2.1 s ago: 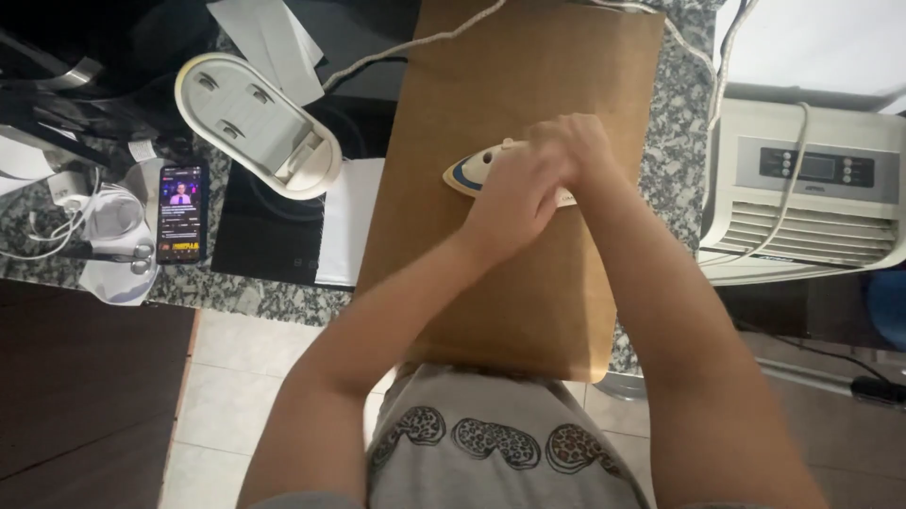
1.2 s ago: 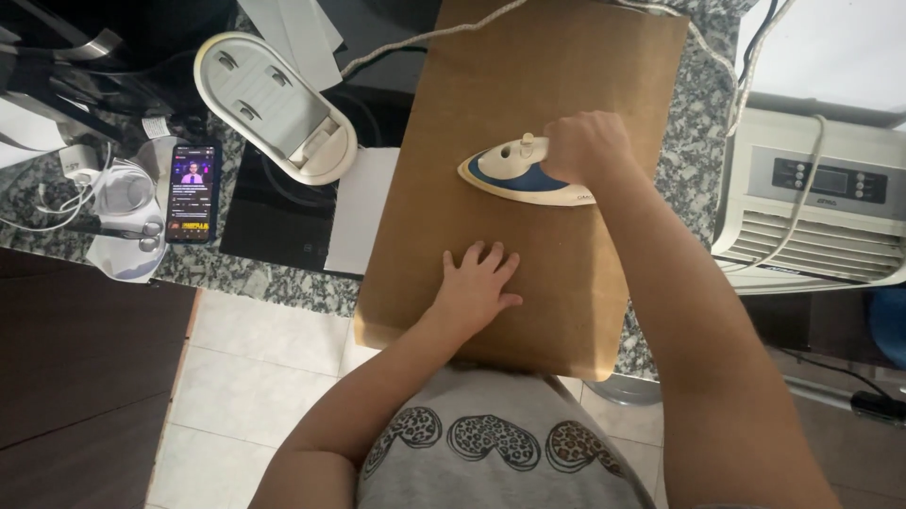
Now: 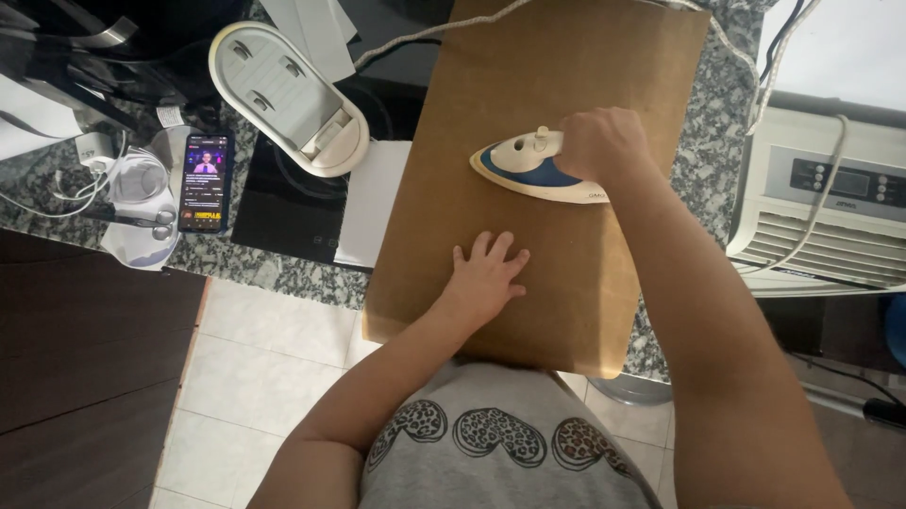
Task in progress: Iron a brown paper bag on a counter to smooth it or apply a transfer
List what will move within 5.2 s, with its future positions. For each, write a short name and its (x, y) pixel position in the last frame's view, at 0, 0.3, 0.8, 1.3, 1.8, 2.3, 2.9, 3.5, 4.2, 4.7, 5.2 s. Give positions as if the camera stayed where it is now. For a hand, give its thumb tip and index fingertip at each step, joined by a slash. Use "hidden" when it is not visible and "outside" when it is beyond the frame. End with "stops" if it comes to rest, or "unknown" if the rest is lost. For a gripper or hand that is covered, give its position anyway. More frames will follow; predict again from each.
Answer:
right hand: (565, 155)/(569, 146) (568, 152)/(570, 142) (571, 146)/(570, 141) (566, 164)/(570, 151) (570, 153)/(571, 145) (567, 167)/(573, 154) (572, 169)/(576, 154) (577, 160)/(578, 151) (575, 158)/(581, 150) (580, 158)/(579, 157) (575, 160)/(585, 160)

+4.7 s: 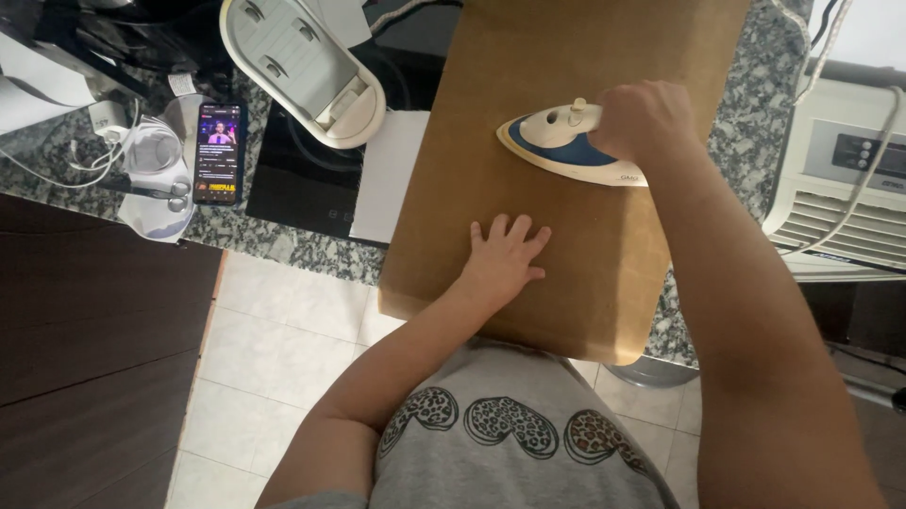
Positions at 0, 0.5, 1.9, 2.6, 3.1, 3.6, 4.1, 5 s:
large brown paper sheet: (561, 153) (561, 153) (562, 153) (570, 181) (567, 187) (556, 191) (580, 180) (584, 186)
left hand: (540, 274)/(545, 229) (542, 276)/(545, 229) (395, 318)/(395, 312) (489, 324)/(458, 330) (568, 319)/(529, 320) (527, 296)/(524, 306) (551, 248)/(545, 224) (446, 217)/(458, 223)
right hand: (609, 131)/(607, 130) (603, 133)/(614, 133) (608, 130)/(613, 130) (607, 133)/(617, 133) (600, 133)/(617, 120) (598, 136)/(610, 112) (601, 135)/(627, 135) (608, 132)/(620, 123)

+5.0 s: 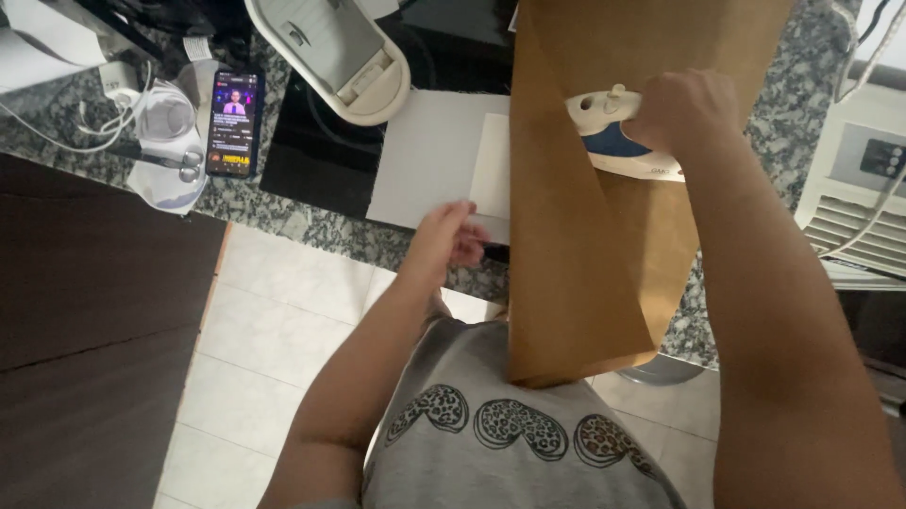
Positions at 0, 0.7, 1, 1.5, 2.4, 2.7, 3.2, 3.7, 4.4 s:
white transfer paper: (493, 165) (493, 165) (494, 165) (494, 165) (526, 145) (532, 147) (536, 151) (535, 151) (526, 163)
left hand: (466, 203)/(478, 210) (436, 218)/(479, 218) (437, 217)/(478, 218) (491, 206)/(476, 194) (527, 206)/(534, 173) (539, 207)/(546, 174) (547, 207)/(553, 179) (548, 211)/(553, 177) (557, 216)/(548, 183)

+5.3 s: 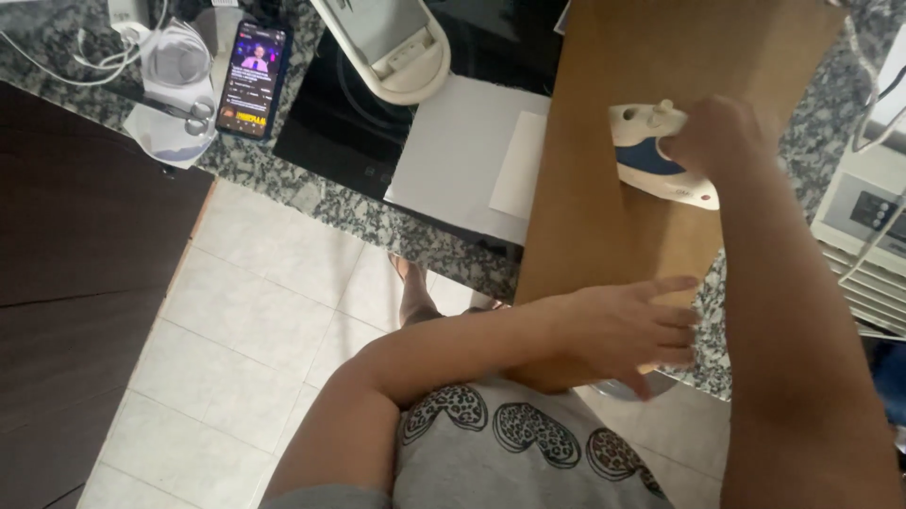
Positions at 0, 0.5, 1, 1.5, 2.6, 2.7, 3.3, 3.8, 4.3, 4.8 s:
white and blue clothes iron: (654, 150) (640, 148) (640, 150) (636, 149) (637, 153) (638, 155) (636, 173) (633, 180) (629, 186) (630, 187)
large brown paper sheet: (643, 187) (618, 179) stops
left hand: (646, 409)/(692, 355) (525, 298)/(492, 265) (510, 242)/(507, 204) (502, 232)/(504, 205) (497, 230)/(503, 203) (497, 231)/(504, 203) (497, 229)/(503, 203) (493, 228)/(506, 202) stops
right hand: (666, 144)/(683, 128) (676, 142)/(691, 144) (672, 143)/(687, 145) (670, 142)/(688, 140) (675, 148)/(690, 155) (677, 152)/(678, 151) (667, 166)/(682, 159) (672, 177)/(681, 181) (662, 182)/(670, 176) (662, 183)/(671, 182)

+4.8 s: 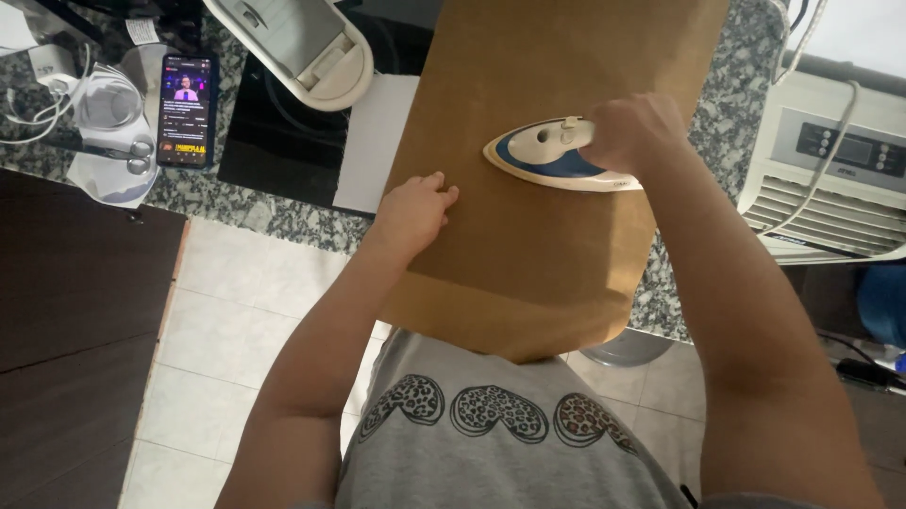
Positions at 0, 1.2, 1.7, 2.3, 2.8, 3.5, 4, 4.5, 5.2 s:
left hand: (441, 214)/(454, 190) (438, 208)/(451, 199) (443, 203)/(450, 197) (441, 209)/(447, 204) (486, 214)/(496, 189) outside (559, 302)/(554, 288) (400, 285)/(393, 293) (396, 305)/(389, 293)

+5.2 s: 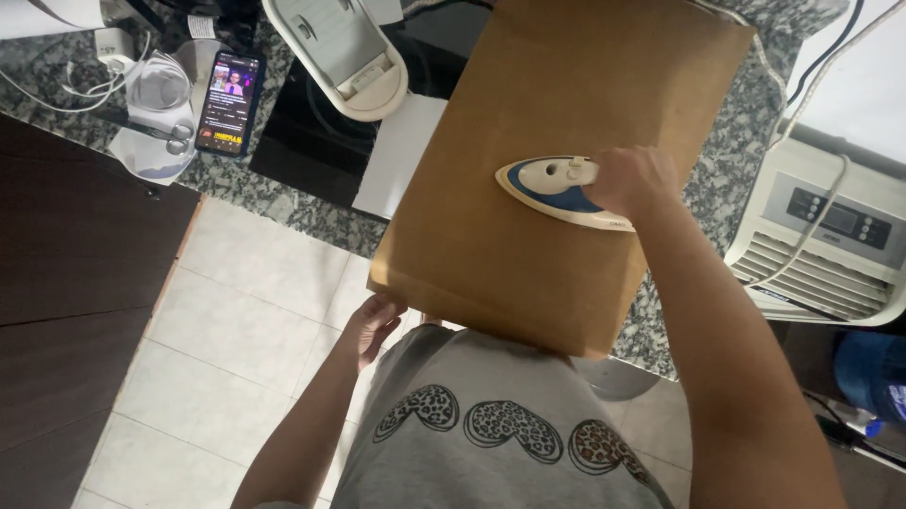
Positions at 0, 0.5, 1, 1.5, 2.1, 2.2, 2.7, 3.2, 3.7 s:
large brown paper sheet: (558, 175) (555, 178) (561, 176) (582, 146) (583, 134) (581, 134) (569, 155) (555, 177) (553, 178)
left hand: (397, 306)/(392, 294) (427, 331)/(427, 308) (486, 298)/(491, 287) (556, 179)/(538, 182) (562, 121)/(592, 134) (564, 123)/(591, 132) (493, 210)/(518, 222) (425, 347)/(446, 348) (509, 269)/(514, 230)
right hand: (585, 189)/(601, 180) (587, 186)/(596, 175) (587, 187)/(603, 178) (592, 187)/(608, 184) (618, 163)/(620, 170) (612, 160)/(616, 169) (590, 189)/(607, 181) (585, 190)/(604, 180) (594, 186)/(598, 180)

